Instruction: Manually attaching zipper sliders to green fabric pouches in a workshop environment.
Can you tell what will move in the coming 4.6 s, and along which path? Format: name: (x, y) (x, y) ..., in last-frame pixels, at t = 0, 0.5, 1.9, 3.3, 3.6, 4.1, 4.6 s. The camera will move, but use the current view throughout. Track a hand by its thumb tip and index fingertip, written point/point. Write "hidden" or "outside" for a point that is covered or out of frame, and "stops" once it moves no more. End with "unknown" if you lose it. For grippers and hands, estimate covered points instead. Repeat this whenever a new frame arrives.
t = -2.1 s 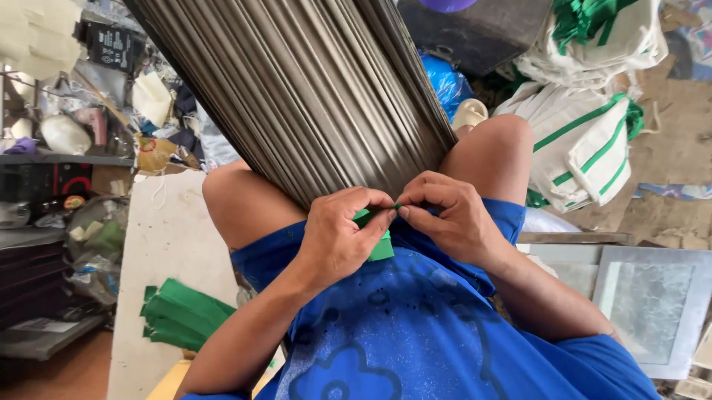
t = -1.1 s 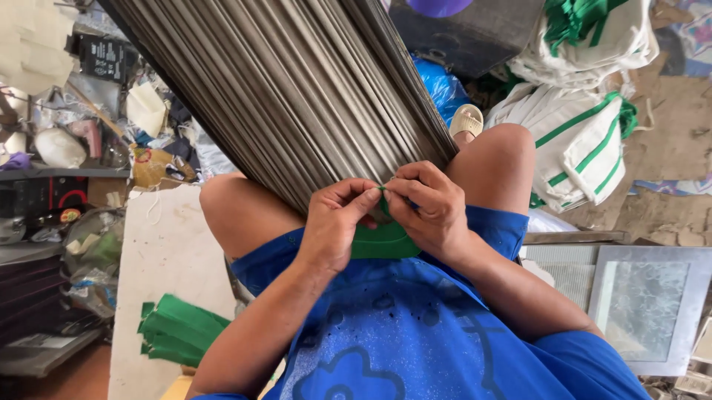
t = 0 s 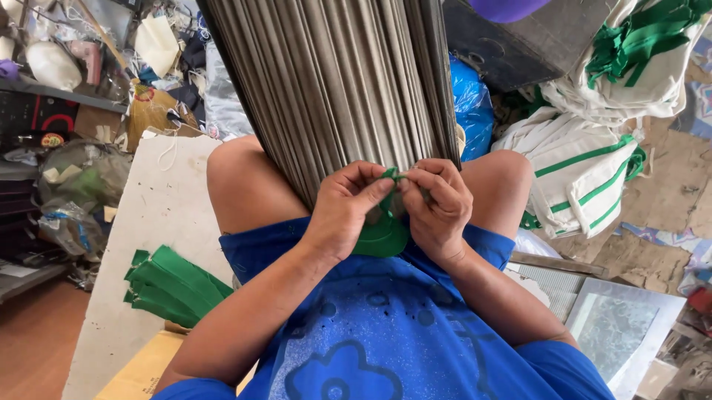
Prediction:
green fabric zipper strip: (382, 234) (422, 224) (399, 231) (397, 241) (415, 237) (432, 229) (404, 232)
small metal zipper slider: (398, 178) (456, 192) (425, 195) (417, 204) (435, 201) (453, 193) (423, 187)
left hand: (400, 182)/(395, 178) (432, 193)/(435, 190) (411, 205)/(417, 204) (411, 202)/(407, 208) (429, 201)/(423, 206) (445, 196)/(445, 199) (419, 191)/(426, 185)
right hand: (406, 176)/(406, 172) (455, 197)/(456, 178) (429, 192)/(428, 192) (420, 204)/(421, 203) (437, 201)/(438, 201) (458, 189)/(454, 193) (424, 187)/(426, 182)

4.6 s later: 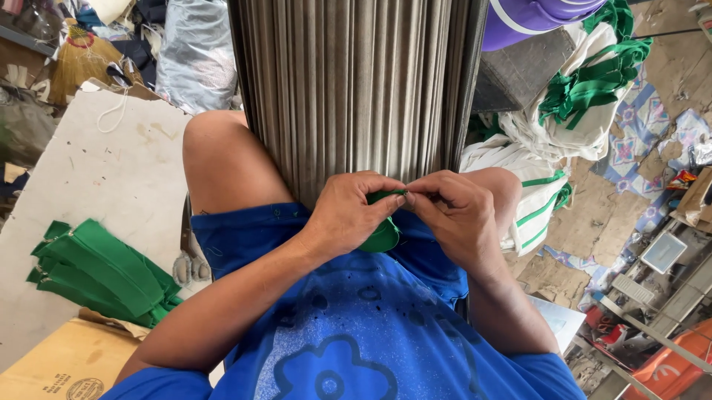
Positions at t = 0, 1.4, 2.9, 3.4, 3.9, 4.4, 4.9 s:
green fabric zipper strip: (383, 234) (373, 251) (385, 248) (382, 251) (390, 249) (392, 246) (386, 243)
small metal zipper slider: (406, 192) (389, 206) (394, 207) (391, 212) (400, 209) (400, 206) (390, 202)
left hand: (403, 196)/(409, 191) (390, 199)/(391, 206) (399, 212)/(399, 208) (389, 210)/(390, 208) (399, 208)/(401, 205) (398, 204)/(398, 207) (391, 206)/(393, 208)
right hand: (407, 192)/(410, 187) (394, 204)/(398, 194) (402, 207)/(401, 205) (396, 209)/(396, 210) (406, 205)/(405, 208) (404, 203)/(403, 205) (397, 207)/(395, 202)

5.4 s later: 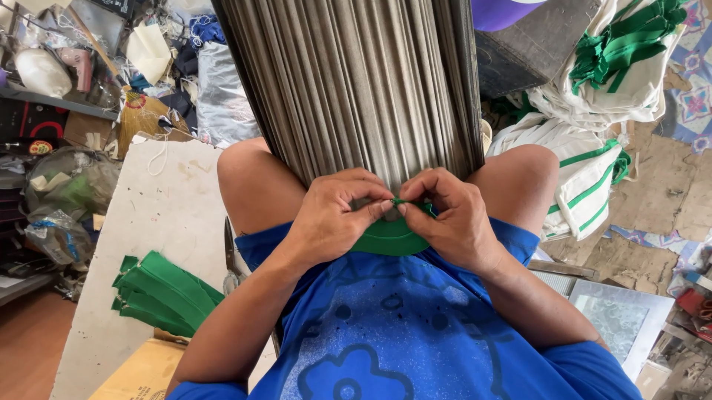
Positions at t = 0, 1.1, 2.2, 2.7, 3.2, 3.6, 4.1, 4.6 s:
small metal zipper slider: (395, 201) (388, 192) (384, 188) (385, 198) (386, 202) (386, 195) (391, 199) (394, 195)
left hand: (394, 202)/(396, 208) (385, 191)/(395, 185) (386, 190)/(391, 181) (387, 199)/(392, 195) (386, 201)/(389, 200) (383, 193)/(389, 191) (390, 198)/(395, 198) (395, 196)/(400, 195)
right hand: (402, 206)/(408, 195) (391, 210)/(391, 179) (395, 190)/(394, 186) (391, 196)/(396, 200) (390, 198)/(392, 205) (391, 195)/(394, 194) (397, 195)/(400, 199) (403, 193)/(403, 188)

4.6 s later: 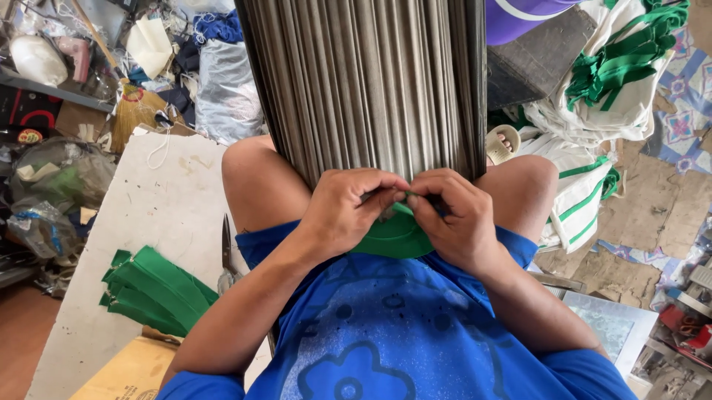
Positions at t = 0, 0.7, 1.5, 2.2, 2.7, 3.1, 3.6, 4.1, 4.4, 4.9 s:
green fabric zipper strip: (395, 237) (388, 234) (387, 236) (392, 237) (393, 237) (388, 235) (381, 243) (392, 244) (401, 242) (398, 238)
small metal zipper slider: (406, 193) (384, 187) (389, 185) (393, 182) (396, 186) (391, 192) hidden hidden hidden hidden
left hand: (406, 194)/(412, 193) (381, 188)/(383, 177) (392, 186)/(387, 185) (396, 184)/(387, 183) (397, 185)/(390, 182) (392, 194)/(391, 178) (395, 198)/(391, 209) (407, 187)/(403, 199) (407, 183)/(406, 194) (400, 189)/(397, 199)
right hand: (413, 192)/(413, 188) (385, 203)/(389, 180) (393, 194)/(392, 195) (397, 189)/(392, 199) (397, 190)/(397, 202) (400, 190)/(398, 194) (404, 196)/(408, 205) (411, 186)/(413, 194) (414, 186)/(412, 187) (404, 189)/(408, 197)

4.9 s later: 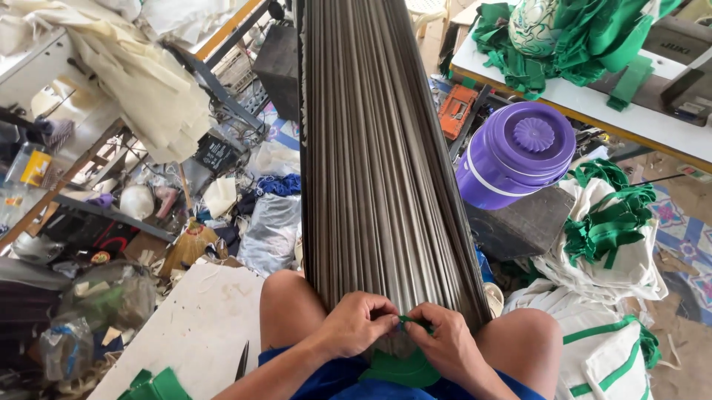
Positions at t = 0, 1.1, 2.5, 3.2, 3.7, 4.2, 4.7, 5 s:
green fabric zipper strip: (400, 369) (388, 362) (403, 359) (394, 360) (424, 358) (391, 355) (382, 358) (411, 358)
small metal zipper slider: hidden hidden hidden hidden hidden hidden (390, 304) (410, 312)
left hand: (401, 319)/(398, 329) (394, 313)/(395, 318) (416, 309)/(416, 315) (408, 307)/(410, 310) (434, 302)/(434, 308) (399, 307)/(400, 311) (395, 315)/(391, 301) (417, 315)/(414, 306)
right hand: (407, 323)/(411, 330) (401, 314)/(401, 320) (421, 312)/(421, 319) (413, 308)/(410, 313) (434, 309)/(434, 315) (409, 311)/(411, 316) (394, 306)/(388, 309) (418, 318)/(413, 305)

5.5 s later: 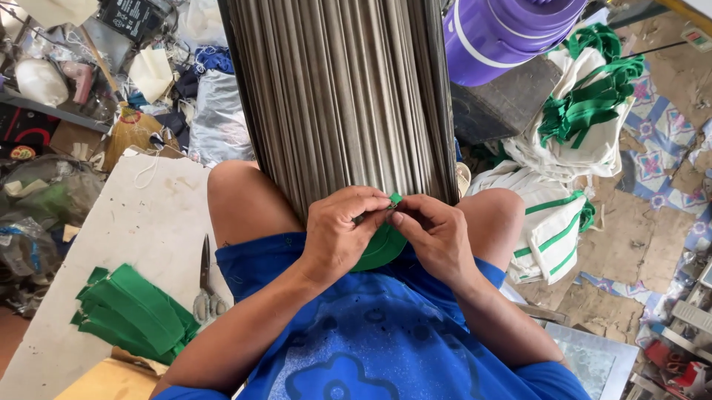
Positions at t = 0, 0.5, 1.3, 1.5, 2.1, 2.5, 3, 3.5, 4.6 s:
green fabric zipper strip: (382, 247) (357, 251) (380, 248) (376, 250) (355, 256) (371, 262) (368, 256) (362, 256) (367, 251)
small metal zipper slider: (390, 207) (360, 210) (379, 209) (376, 206) (349, 211) (356, 215) (365, 221) (356, 215) (371, 204)
left hand: (392, 206)/(389, 201) (358, 211)/(362, 210) (374, 217)/(372, 214) (371, 211)/(372, 212) (348, 213)/(335, 229) (358, 221)/(342, 240) (362, 222)/(359, 216) (350, 212)/(349, 220) (374, 218)/(370, 200)
right hand: (394, 214)/(391, 209) (364, 216)/(367, 215) (382, 210)/(386, 218) (381, 208)/(382, 211) (356, 214)/(355, 214) (373, 219)/(368, 226) (371, 224)/(368, 232) (364, 219)/(361, 230) (373, 207)/(363, 210)

